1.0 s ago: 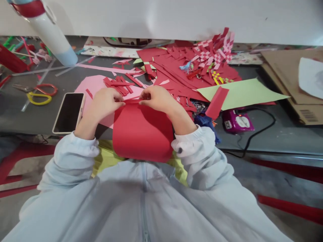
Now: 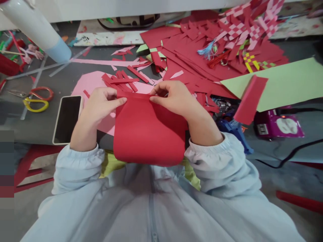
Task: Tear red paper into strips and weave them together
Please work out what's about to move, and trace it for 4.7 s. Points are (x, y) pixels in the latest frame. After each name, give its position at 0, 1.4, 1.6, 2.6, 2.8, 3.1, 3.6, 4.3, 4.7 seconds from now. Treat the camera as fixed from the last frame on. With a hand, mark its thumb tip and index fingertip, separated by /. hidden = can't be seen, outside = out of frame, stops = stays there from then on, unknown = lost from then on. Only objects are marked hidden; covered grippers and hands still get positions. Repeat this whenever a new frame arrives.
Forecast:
red paper sheet: (149, 130) (141, 135) (140, 136) (140, 129) stops
left hand: (128, 100)/(126, 102) (119, 97)/(124, 105) (127, 99)/(125, 107) (126, 102)/(128, 97) (126, 103)/(128, 98) (127, 106)/(129, 99) (130, 108)/(129, 104) (133, 108)/(133, 102) (132, 106)/(131, 105)
right hand: (151, 101)/(152, 100) (145, 103)/(139, 110) (143, 104)/(140, 111) (144, 112)/(144, 112) (146, 114)/(146, 115) (146, 112)/(147, 113) (147, 111)/(146, 114) (139, 105)/(140, 107) (139, 106)/(140, 109)

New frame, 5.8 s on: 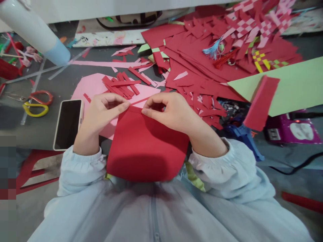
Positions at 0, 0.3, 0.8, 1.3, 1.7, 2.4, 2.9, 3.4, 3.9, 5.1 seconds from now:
red paper sheet: (146, 145) (143, 158) (132, 180) (133, 179) (140, 184) (141, 191) (145, 189) (149, 189) (148, 185) (145, 182)
left hand: (131, 107)/(129, 106) (132, 119)/(131, 118) (107, 155)/(109, 156) (97, 160)/(81, 155) (141, 178)/(143, 170) (137, 178)/(138, 176) (145, 173)/(144, 164) (147, 173)/(150, 167) (138, 170)/(143, 168) (131, 167)/(137, 169)
right hand: (142, 113)/(145, 116) (140, 119)/(140, 121) (152, 157)/(148, 147) (162, 151)/(159, 155) (159, 164)/(157, 171) (164, 173)/(161, 178) (152, 181)/(148, 166) (153, 175)/(147, 165) (164, 171)/(158, 155) (170, 160)/(165, 158)

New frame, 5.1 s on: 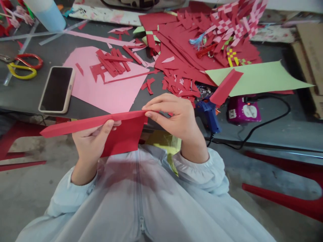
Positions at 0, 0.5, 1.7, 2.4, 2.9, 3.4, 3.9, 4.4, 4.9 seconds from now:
red paper sheet: (121, 133) (123, 135) (121, 136) (117, 134) (126, 125) (123, 130) (136, 110) (132, 102) (132, 99)
left hand: (111, 122)/(116, 122) (119, 124)/(122, 122) (115, 119)/(114, 124) (109, 109)/(106, 111) (120, 79)/(114, 94) (127, 71)/(121, 69) (141, 69)/(137, 75) (135, 70)/(137, 74) (133, 69)/(137, 71)
right hand: (144, 115)/(141, 114) (132, 118)/(131, 119) (125, 116)/(125, 121) (129, 112)/(128, 112) (139, 102)/(139, 113) (136, 86)/(139, 85) (143, 64)/(143, 66) (140, 61)/(137, 66) (138, 61)/(136, 66)

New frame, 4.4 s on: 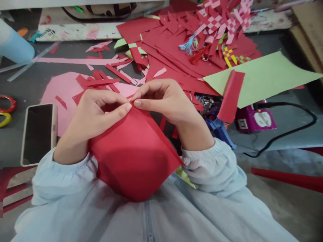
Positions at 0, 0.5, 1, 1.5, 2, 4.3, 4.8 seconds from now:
red paper sheet: (134, 151) (132, 148) (132, 147) (133, 144) (132, 145) (129, 143) (129, 142)
left hand: (129, 107)/(132, 110) (126, 106)/(131, 109) (127, 111)/(129, 114) (127, 107)/(126, 111) (130, 107)/(122, 116) unknown
right hand: (134, 105)/(130, 103) (131, 105)/(129, 103) (131, 108)/(132, 106) (132, 104)/(133, 102) (128, 103)/(134, 102) (132, 107)/(136, 108) (133, 111)/(135, 109)

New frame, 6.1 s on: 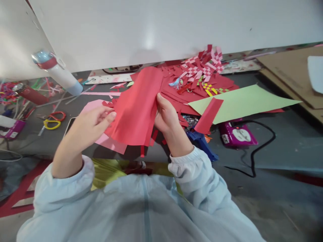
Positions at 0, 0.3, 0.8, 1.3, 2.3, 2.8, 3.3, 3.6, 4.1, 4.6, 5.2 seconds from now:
red paper sheet: (137, 109) (141, 118) (136, 121) (135, 120) (134, 119) (134, 118) (134, 117) (134, 116) (133, 114) stops
left hand: (115, 114)/(115, 114) (133, 106)/(134, 114) (138, 108)/(136, 106) (136, 107)/(135, 108) (135, 107)/(134, 108) (134, 105)/(133, 107) (136, 107)/(135, 109) stops
right hand: (156, 93)/(150, 95) (145, 100)/(146, 103) (136, 105)/(140, 108) stops

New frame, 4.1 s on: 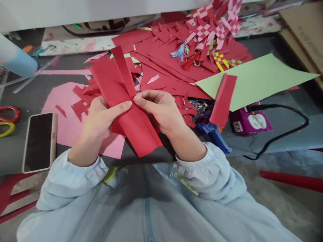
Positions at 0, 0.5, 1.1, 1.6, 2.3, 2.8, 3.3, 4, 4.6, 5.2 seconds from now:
red paper sheet: (127, 110) (127, 109) (126, 107) (125, 103) (124, 100) (123, 98) (120, 96) (118, 94) (117, 92) (116, 84)

